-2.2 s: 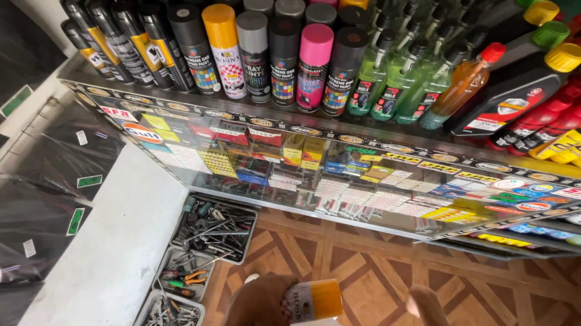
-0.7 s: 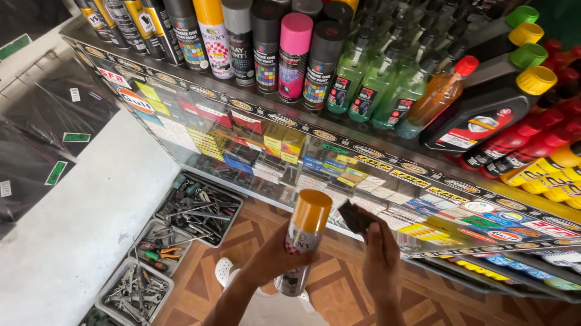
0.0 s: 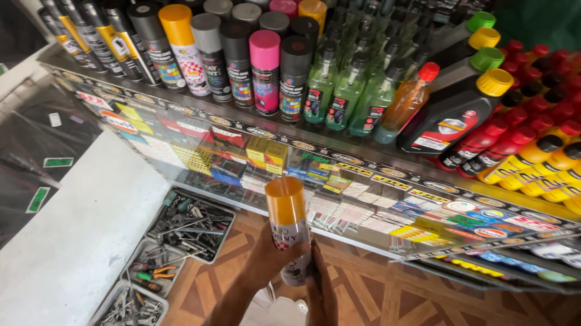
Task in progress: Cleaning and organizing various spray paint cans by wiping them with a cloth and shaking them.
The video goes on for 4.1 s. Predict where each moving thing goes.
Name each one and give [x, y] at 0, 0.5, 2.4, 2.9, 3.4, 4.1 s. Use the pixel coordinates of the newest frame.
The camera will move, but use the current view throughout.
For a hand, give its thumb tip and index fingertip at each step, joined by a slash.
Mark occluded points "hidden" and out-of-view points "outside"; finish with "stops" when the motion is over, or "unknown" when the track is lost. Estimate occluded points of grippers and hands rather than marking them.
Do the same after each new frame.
white Bosny spray can with yellow cap: [290, 230] [303, 198] outside outside outside outside
small dark cloth: [313, 270] [367, 206] hidden hidden hidden hidden
left hand: [305, 250]/[300, 227] [312, 231]/[308, 192] outside outside [327, 3]/outside [308, 1]/outside
right hand: [309, 280]/[311, 250] [361, 225]/[363, 191] unknown

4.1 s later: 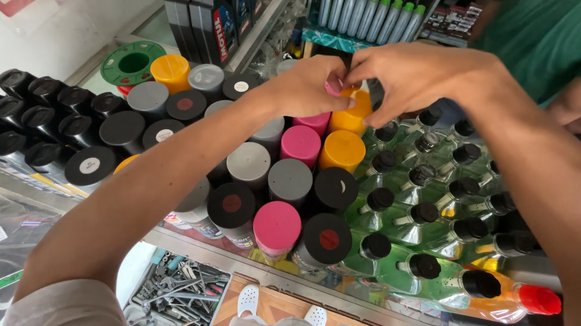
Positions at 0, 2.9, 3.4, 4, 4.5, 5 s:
white Bosny spray can with yellow cap: [350, 110] [361, 140] stops
black spray can with silver cap: hidden [211, 291] outside outside outside outside
left hand: [347, 106]/[343, 88] outside/[225, 291] outside/[285, 322] outside outside outside

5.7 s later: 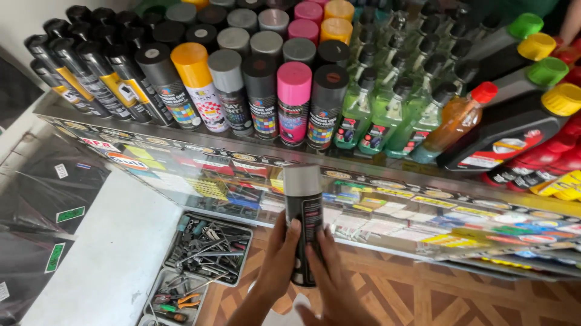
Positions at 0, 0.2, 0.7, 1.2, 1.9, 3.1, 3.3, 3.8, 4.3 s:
black spray can with silver cap: [304, 224] [302, 227] [308, 230] [306, 226] [325, 238] [337, 244] [314, 232] stops
left hand: [298, 225]/[303, 206] [305, 234]/[305, 214] [314, 237]/[311, 214] [310, 235]/[311, 215] [325, 249]/[325, 222] [333, 255]/[336, 227] [316, 240]/[314, 217] [319, 240]/[314, 213] [328, 241]/[319, 218]
right hand: [297, 297]/[311, 242] [301, 291]/[327, 232] [304, 300]/[321, 238] [303, 308]/[320, 246] [327, 268]/[347, 206] [333, 275]/[357, 212] [309, 320]/[325, 259] [313, 304]/[331, 250] [313, 310]/[335, 247]

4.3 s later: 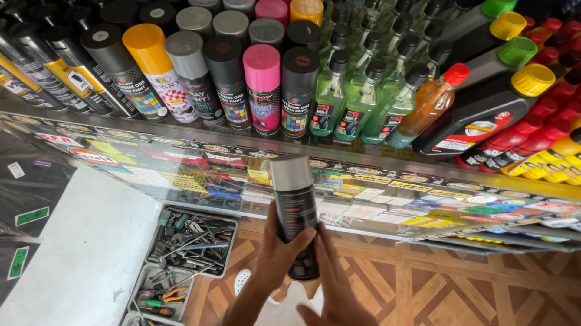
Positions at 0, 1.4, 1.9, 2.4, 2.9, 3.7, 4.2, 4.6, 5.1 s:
black spray can with silver cap: [297, 217] [317, 228] [321, 235] [325, 239] [314, 239] [303, 227] [293, 225] [302, 235] [277, 226]
left hand: [310, 229]/[301, 206] [314, 241]/[313, 214] [318, 245]/[318, 217] [325, 257]/[321, 220] [318, 257]/[308, 222] [308, 235]/[303, 211] [306, 238]/[293, 212] [299, 235]/[305, 220] [304, 238]/[281, 215]
right hand: [296, 299]/[317, 235] [317, 270]/[333, 204] [325, 279]/[339, 208] [329, 283]/[347, 207] [320, 285]/[335, 212] [307, 311]/[319, 240] [302, 299]/[309, 231] [310, 268]/[311, 201] [339, 266]/[294, 240]

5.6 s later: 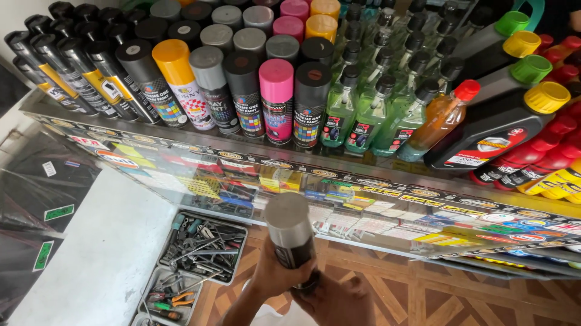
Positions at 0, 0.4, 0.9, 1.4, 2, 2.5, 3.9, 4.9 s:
black spray can with silver cap: [293, 243] [295, 243] [311, 257] [297, 261] [310, 247] [324, 246] [344, 216] [294, 196]
small dark cloth: hidden [345, 237] [323, 202] [307, 243] [322, 208] [358, 210] [368, 253] hidden
left hand: [312, 267]/[299, 228] [310, 267]/[300, 231] [322, 285]/[318, 250] [300, 285]/[295, 251] [315, 276]/[305, 246] [321, 273]/[336, 247] [370, 235]/[348, 208] [295, 198]/[300, 192]
right hand: [345, 287]/[304, 268] [350, 262]/[341, 233] [311, 267]/[322, 210] [301, 259]/[301, 238] [316, 247]/[320, 225] [341, 232]/[347, 206] [375, 256]/[352, 248] unknown

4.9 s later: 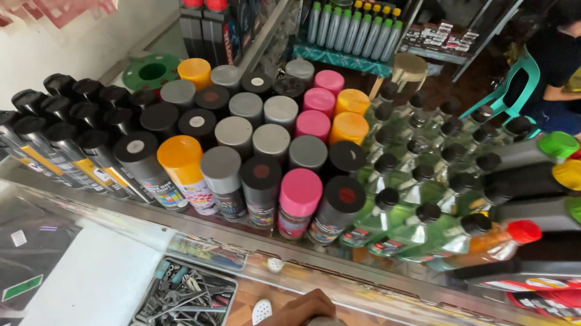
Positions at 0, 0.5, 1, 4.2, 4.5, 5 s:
black spray can with silver cap: [322, 322] [265, 290] [229, 287] [388, 37] [385, 50] [379, 63]
small dark cloth: hidden hidden hidden outside [422, 10] [398, 37]
left hand: [323, 325]/[329, 317] [271, 291]/[272, 279] [245, 282]/[244, 274] [393, 51]/outside [385, 69]/[396, 24] [369, 91]/[382, 60]

